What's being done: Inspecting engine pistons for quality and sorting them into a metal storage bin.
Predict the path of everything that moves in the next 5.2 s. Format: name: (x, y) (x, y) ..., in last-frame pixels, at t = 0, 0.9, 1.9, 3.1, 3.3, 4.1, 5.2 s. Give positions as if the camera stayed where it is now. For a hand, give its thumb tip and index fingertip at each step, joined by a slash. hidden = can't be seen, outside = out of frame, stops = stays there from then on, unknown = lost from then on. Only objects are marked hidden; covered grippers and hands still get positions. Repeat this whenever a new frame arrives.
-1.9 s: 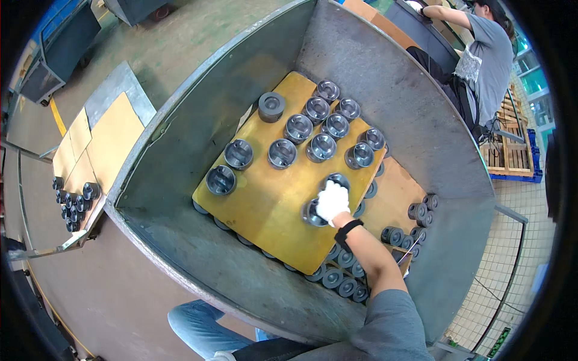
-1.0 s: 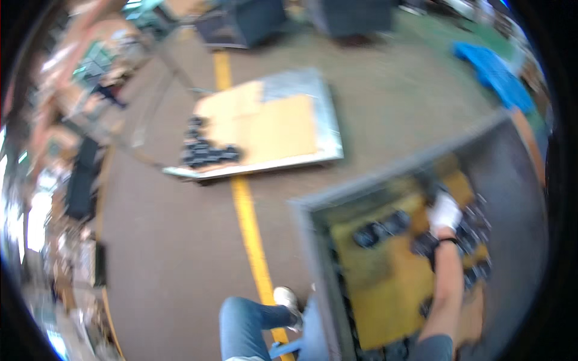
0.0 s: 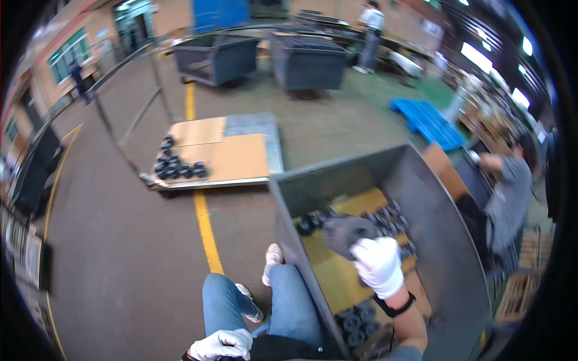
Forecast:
dark grey engine piston: (348, 235) (246, 338) (234, 336) (264, 330) (256, 332) (258, 322) (248, 340)
left hand: (245, 357)/(247, 358) (194, 323)/(254, 300) (219, 299)/(259, 294) (223, 329)/(254, 299) (207, 333)/(259, 303) (221, 330)/(229, 296) (235, 356)/(248, 307)
right hand: (357, 260)/(355, 252) outside/(265, 313) (265, 355)/(253, 329) (264, 348)/(274, 304) (260, 343)/(267, 304) (264, 347)/(278, 297) outside/(267, 311)

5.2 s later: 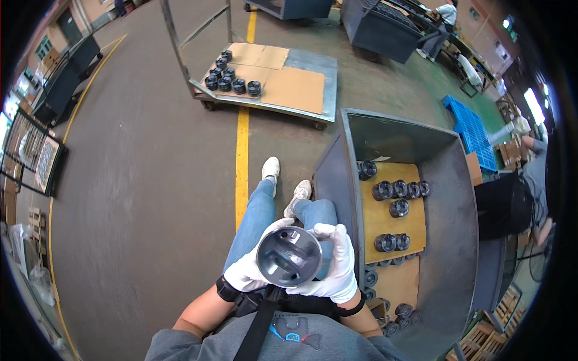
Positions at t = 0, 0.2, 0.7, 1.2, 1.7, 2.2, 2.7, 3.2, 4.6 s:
dark grey engine piston: (289, 256) (296, 251) (410, 185) (392, 167) (383, 170) stops
left hand: (272, 274)/(289, 223) (285, 280)/(283, 215) (283, 287)/(306, 261) (276, 250)/(281, 251) (262, 234)/(273, 231) (268, 255)/(276, 255) (286, 279)/(288, 287) (270, 263)/(278, 268) (277, 259)/(279, 261)
right hand: (286, 289)/(326, 223) (285, 280)/(314, 218) (403, 189)/(423, 182) (383, 169)/(401, 167) (375, 169)/(382, 172) (388, 313)/(390, 318) (386, 311)/(383, 315) (435, 184)/(433, 181) (397, 157)/(395, 160)

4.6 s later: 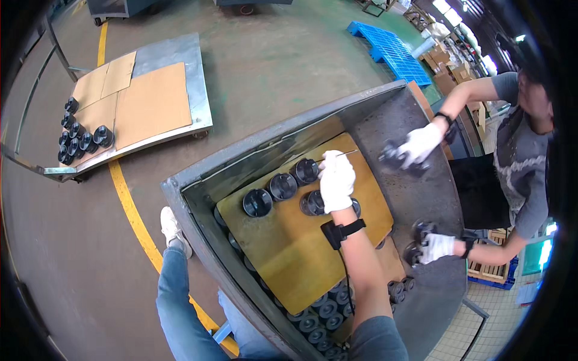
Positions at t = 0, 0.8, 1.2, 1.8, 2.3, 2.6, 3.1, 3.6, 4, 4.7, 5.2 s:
thin metal rod: (340, 154) (303, 190) (295, 182) (288, 205) (276, 179) (339, 250) (408, 327) hidden hidden hidden hidden
right hand: (326, 154)/(323, 158) (299, 192)/(295, 190) (283, 185)/(280, 186) (266, 212)/(264, 210) (263, 186)/(265, 189) (287, 171)/(284, 180) (403, 321)/(393, 325) (351, 344)/(352, 341) (345, 338)/(346, 336) (322, 330)/(319, 320) (269, 224)/(287, 209)

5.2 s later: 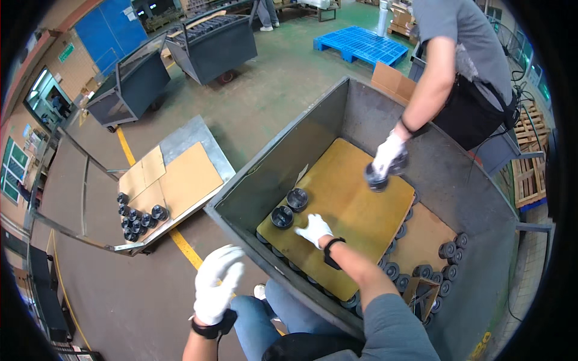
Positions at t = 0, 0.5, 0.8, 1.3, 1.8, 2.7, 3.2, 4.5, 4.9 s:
pair of engine pistons: (290, 208) (287, 210) (323, 198) (379, 180) (378, 179) (378, 179) (378, 179) hidden hidden
small cardboard tool box: (420, 298) (420, 298) (420, 298) (420, 298) (420, 298) (427, 304) (437, 316) stops
left hand: (242, 271)/(242, 261) (317, 281)/(316, 273) (313, 280)/(312, 272) (311, 282)/(310, 276) (305, 281)/(305, 276) (297, 267)/(292, 265) (299, 270)/(298, 255) (300, 314)/(293, 294) (316, 347)/(308, 328)
right hand: (296, 231)/(309, 216) (287, 214)/(293, 206) (323, 202)/(330, 195) (374, 184)/(381, 176) (383, 214)/(391, 198) (407, 308)/(406, 309) (390, 305)/(392, 305) (391, 360)/(398, 347) (390, 349)/(398, 338)

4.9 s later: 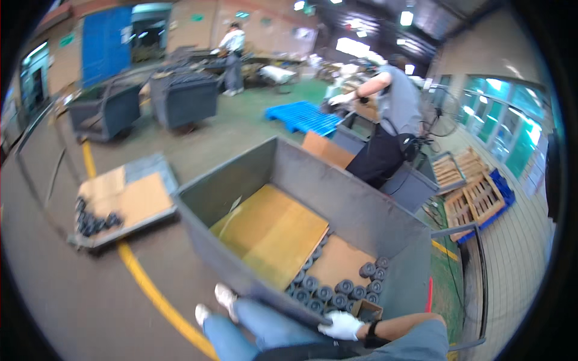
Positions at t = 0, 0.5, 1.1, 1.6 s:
left hand: (250, 348)/(240, 329) outside outside outside
right hand: (319, 329)/(325, 324) (314, 316)/(320, 304) (316, 315)/(317, 303) (314, 315)/(314, 306)

